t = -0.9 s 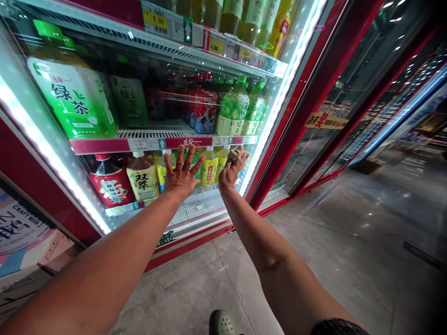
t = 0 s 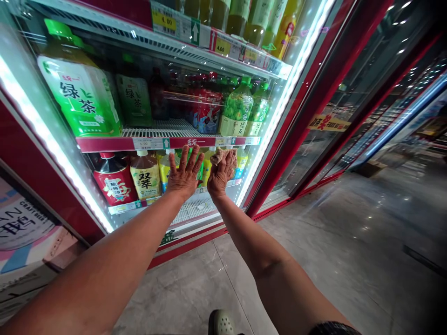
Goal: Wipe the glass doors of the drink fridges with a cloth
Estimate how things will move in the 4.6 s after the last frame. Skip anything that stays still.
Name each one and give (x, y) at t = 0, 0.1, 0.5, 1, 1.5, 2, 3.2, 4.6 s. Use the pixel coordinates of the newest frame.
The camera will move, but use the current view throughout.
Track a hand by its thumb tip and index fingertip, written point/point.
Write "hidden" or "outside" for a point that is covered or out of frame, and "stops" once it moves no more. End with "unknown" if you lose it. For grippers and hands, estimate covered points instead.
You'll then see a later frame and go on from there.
beige cleaning cloth: (222, 159) (223, 151) (216, 159) (206, 154) (198, 158) (188, 162) (173, 159) (152, 158)
left hand: (199, 179)/(203, 153) (197, 179)/(202, 152) (184, 180)/(192, 150) (174, 182)/(183, 149) (160, 182)/(167, 152) (148, 183)/(163, 156) (138, 185)/(145, 153) (110, 193)/(97, 156)
right hand: (213, 164)/(221, 151) (214, 158)/(221, 144) (205, 164)/(209, 149) (194, 164)/(200, 149) (187, 166)/(193, 150) (176, 167)/(185, 151) (162, 174)/(158, 156) (142, 179)/(127, 163)

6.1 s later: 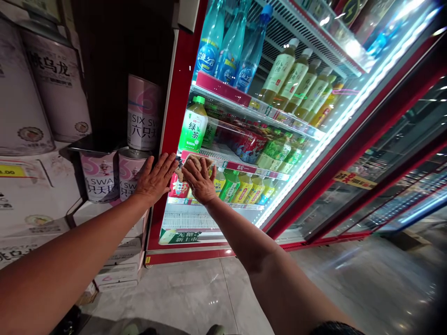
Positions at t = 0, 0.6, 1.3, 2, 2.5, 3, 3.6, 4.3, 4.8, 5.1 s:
beige cleaning cloth: (196, 167) (187, 174) (181, 152) (185, 154) (190, 156) (209, 159) (224, 167) (246, 162) (256, 164) (264, 165)
left hand: (169, 185)/(179, 161) (162, 178)/(173, 158) (160, 173)/(169, 146) (163, 168)/(167, 135) (174, 172)/(173, 133) (188, 179)/(185, 140) (191, 172)/(192, 144) stops
right hand: (187, 181)/(180, 169) (182, 186)/(170, 177) (178, 166)/(165, 153) (181, 164)/(168, 154) (187, 166)/(175, 154) (203, 171)/(194, 160) (217, 174)/(213, 162) (236, 170)/(236, 158) (247, 169)/(252, 158) (253, 168)/(262, 159)

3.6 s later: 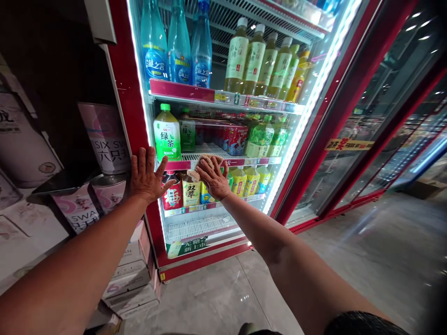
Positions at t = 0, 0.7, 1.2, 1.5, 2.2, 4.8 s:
beige cleaning cloth: (208, 168) (230, 157) (241, 156) (249, 156) (260, 165) (299, 149)
left hand: (175, 183)/(166, 155) (173, 180)/(165, 157) (172, 180)/(166, 157) (173, 181)/(166, 156) (175, 181)/(164, 157) (174, 180)/(177, 162)
right hand: (202, 177)/(195, 166) (221, 168)/(218, 156) (232, 164)/(235, 151) (239, 161)/(245, 150) (253, 165)/(266, 155) (294, 151)/(305, 143)

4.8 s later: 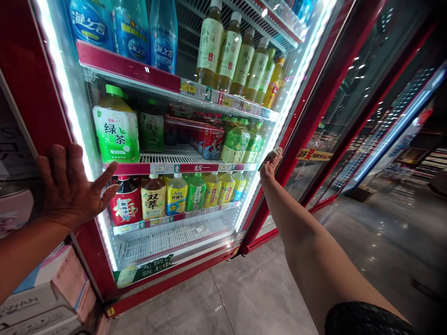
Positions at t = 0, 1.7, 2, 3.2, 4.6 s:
beige cleaning cloth: (273, 156) (270, 154) (264, 153) (251, 155) (231, 152)
left hand: (120, 188)/(117, 165) (226, 185)/(239, 162) (225, 185)/(238, 162) (223, 183)/(236, 158) (203, 180)/(208, 154)
right hand: (269, 158)/(279, 150) (266, 149)/(273, 142) (262, 149)/(267, 141) (243, 158)/(253, 146) (222, 162)/(223, 147)

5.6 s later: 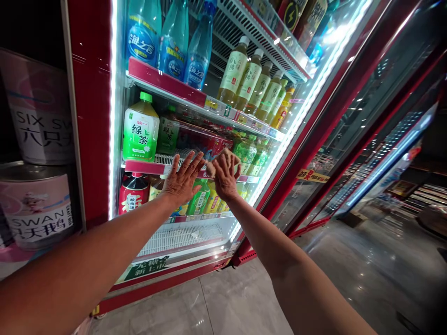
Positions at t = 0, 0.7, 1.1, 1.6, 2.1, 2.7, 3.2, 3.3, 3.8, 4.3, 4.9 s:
beige cleaning cloth: (223, 165) (215, 165) (212, 164) (204, 158) (200, 152) (188, 143) (182, 138) (178, 152) (165, 156) (150, 161) (142, 152)
left hand: (200, 185)/(205, 158) (190, 183)/(193, 155) (188, 185)/(191, 156) (179, 183)/(180, 152) (174, 182)/(176, 151) (160, 181)/(156, 146) (160, 183)/(155, 150) (160, 184)/(155, 150) (142, 182)/(139, 147) (135, 180)/(128, 141) (119, 179)/(111, 138)
right hand: (215, 173)/(212, 160) (208, 174)/(202, 161) (204, 173)/(198, 160) (197, 168)/(190, 154) (192, 164)/(186, 148) (178, 160)/(172, 143) (175, 159)/(167, 141) (172, 168)/(160, 152) (160, 170)/(145, 155) (147, 172)/(131, 158) (138, 163)/(117, 147)

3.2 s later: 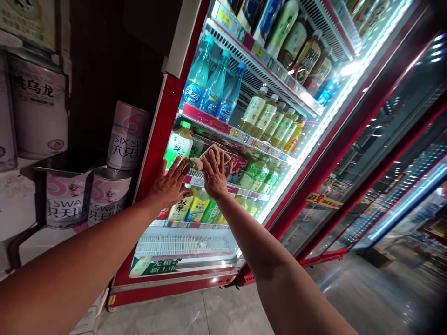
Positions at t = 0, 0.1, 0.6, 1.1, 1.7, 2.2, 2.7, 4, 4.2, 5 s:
beige cleaning cloth: (212, 158) (206, 168) (197, 170) (187, 173) (183, 167) (175, 154) (173, 142) (199, 146) (196, 158) (216, 159)
left hand: (190, 191)/(190, 165) (189, 191)/(190, 165) (177, 189)/(180, 162) (174, 186)/(175, 158) (164, 184)/(166, 155) (153, 181)/(159, 152) (152, 176)/(160, 148) (181, 172)/(172, 139) (181, 171)/(173, 139) (178, 176)/(181, 146)
right hand: (203, 173)/(200, 159) (200, 180)/(193, 167) (192, 181)/(184, 168) (184, 181)/(174, 170) (179, 174)/(167, 162) (173, 165)/(160, 152) (168, 158)/(153, 145) (193, 159)/(184, 145) (193, 168)/(183, 155) (209, 171)/(206, 158)

